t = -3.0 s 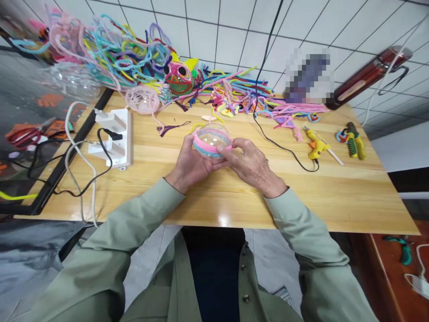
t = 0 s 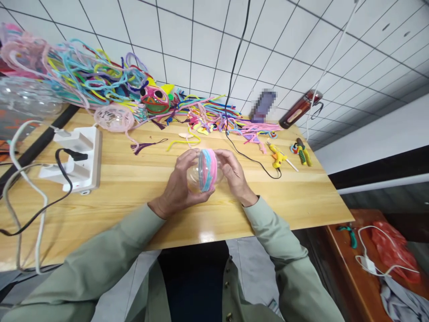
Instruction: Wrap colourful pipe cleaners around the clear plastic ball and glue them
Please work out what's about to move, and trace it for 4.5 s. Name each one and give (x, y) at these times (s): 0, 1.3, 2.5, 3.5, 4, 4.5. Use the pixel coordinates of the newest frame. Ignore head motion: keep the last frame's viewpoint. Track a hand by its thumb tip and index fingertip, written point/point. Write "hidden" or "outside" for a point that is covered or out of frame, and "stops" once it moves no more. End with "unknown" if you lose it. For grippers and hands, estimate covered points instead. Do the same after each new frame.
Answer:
clear plastic ball with pink and blue bands: (205, 171) (200, 162) (198, 164) (202, 167) stops
yellow hot glue gun: (278, 157) (278, 157) (278, 157) (278, 157) (277, 154) (292, 145)
left hand: (214, 190)/(197, 155) (202, 165)/(195, 155) (191, 153)/(200, 152) (199, 158)/(204, 161) (209, 172)/(194, 153) (212, 175)/(196, 153)
right hand: (222, 168)/(210, 153) (237, 157)/(231, 153) (200, 170)/(205, 146) (194, 176)/(210, 148) (272, 156)/(278, 159) (288, 153)/(285, 154)

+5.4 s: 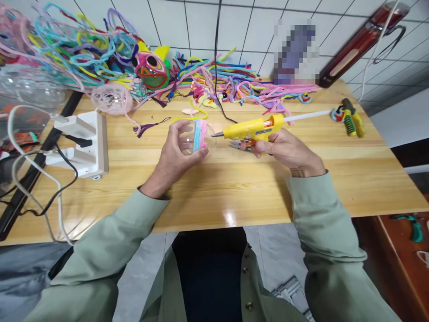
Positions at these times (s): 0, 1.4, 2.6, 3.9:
clear plastic ball with pink and blue bands: (197, 139) (202, 143) (180, 126) (195, 136)
yellow hot glue gun: (258, 129) (250, 135) (314, 129) hidden
left hand: (209, 153)/(190, 124) (212, 156)/(196, 128) (191, 138)/(166, 112) (207, 152)/(186, 120)
right hand: (253, 145)/(248, 147) (244, 146)/(246, 156) (321, 117)/(321, 117) (267, 82)/(272, 82)

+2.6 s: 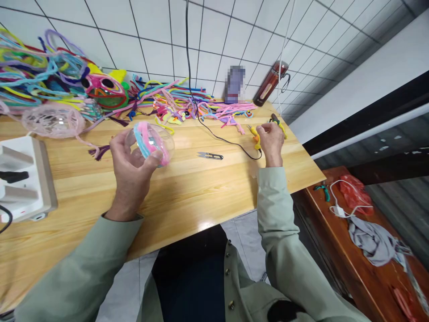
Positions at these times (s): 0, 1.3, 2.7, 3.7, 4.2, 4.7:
clear plastic ball with pink and blue bands: (150, 145) (166, 152) (195, 186) (196, 184) (194, 181) (190, 173)
short pink pipe cleaner: hidden (228, 112) (201, 156) (200, 146) (225, 124) hidden
left hand: (163, 155)/(132, 133) (179, 164)/(154, 138) (198, 204)/(201, 166) (196, 197)/(200, 164) (197, 192)/(197, 161) (191, 179)/(187, 159)
right hand: (259, 128)/(259, 128) (219, 103)/(223, 103) (191, 150)/(200, 162) (197, 132)/(199, 138) (224, 104)/(224, 109) (249, 91)/(243, 86)

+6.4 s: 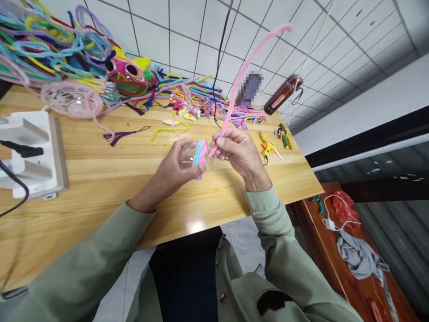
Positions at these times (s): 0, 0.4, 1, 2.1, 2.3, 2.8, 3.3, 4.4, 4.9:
clear plastic ball with pink and blue bands: (197, 157) (200, 158) (199, 158) (196, 153) (196, 154) (195, 152) (194, 153) (192, 150) (190, 150)
long pink pipe cleaner: (239, 79) (228, 99) (219, 116) (204, 127) (204, 130) (200, 131) (199, 132) (197, 128) (195, 128)
left hand: (208, 166)/(193, 143) (209, 167)/(195, 145) (209, 167)/(194, 144) (207, 161)/(189, 140) (206, 162)/(188, 141) (204, 161)/(187, 140) (202, 161)/(185, 139) (201, 158)/(183, 137) (200, 157)/(183, 136)
right hand: (215, 139)/(215, 139) (213, 139)/(214, 141) (209, 141)/(209, 144) (204, 146)/(201, 143) (203, 146)/(201, 144) (202, 152)/(203, 148) (204, 152)/(202, 153) (226, 132)/(220, 136) (238, 153)/(238, 159)

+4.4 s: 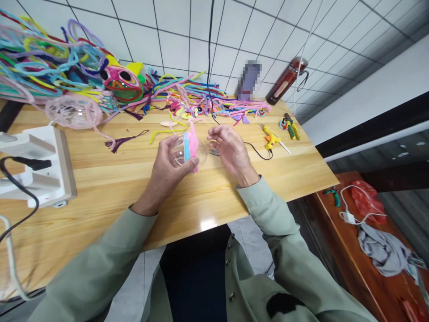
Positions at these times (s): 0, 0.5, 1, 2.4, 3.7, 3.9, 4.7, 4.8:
clear plastic ball with pink and blue bands: (188, 150) (186, 151) (184, 149) (188, 149) (190, 151) (192, 153) (197, 158) (197, 158)
small black thread snips: (214, 151) (214, 151) (221, 154) (206, 154) (208, 142) (216, 142) (220, 146) (220, 145)
long pink pipe cleaner: (192, 127) (190, 128) (187, 127) (192, 129) (197, 129) (201, 131) (212, 133) (215, 135)
left hand: (197, 158)/(179, 138) (196, 157)/(178, 137) (194, 156)/(175, 135) (199, 160)/(180, 137) (201, 161)/(182, 140) (203, 165)/(184, 141) (206, 168)/(187, 145) (206, 169)/(188, 145)
right hand: (220, 129)/(216, 134) (238, 149)/(239, 155) (219, 155)/(220, 151) (205, 159)/(202, 156) (212, 148)/(209, 145) (205, 149)/(207, 147) (203, 153)/(204, 148) (203, 153)/(204, 148)

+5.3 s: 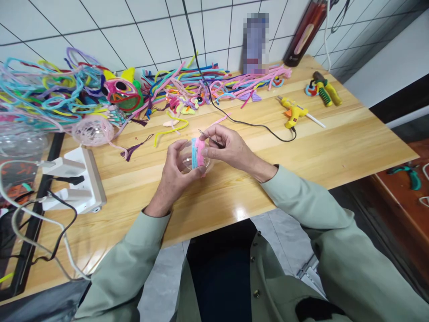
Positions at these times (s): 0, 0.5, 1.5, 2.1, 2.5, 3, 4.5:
small black thread snips: (212, 139) (213, 140) (213, 141) (221, 136) (221, 134) (216, 144) (211, 155)
long pink pipe cleaner: (212, 126) (208, 124) (207, 127) (192, 119) (191, 122) (192, 120) (195, 124)
left hand: (207, 168)/(187, 144) (209, 169)/(187, 144) (206, 169)/(186, 142) (197, 161)/(179, 139) (195, 158)/(180, 140) (202, 160)/(181, 141) (203, 159)/(184, 141)
right hand: (196, 152)/(201, 142) (196, 156)/(202, 139) (198, 157)/(201, 141) (212, 125)/(211, 129) (210, 127)/(213, 133) (193, 154)/(203, 147) (197, 160)/(195, 157)

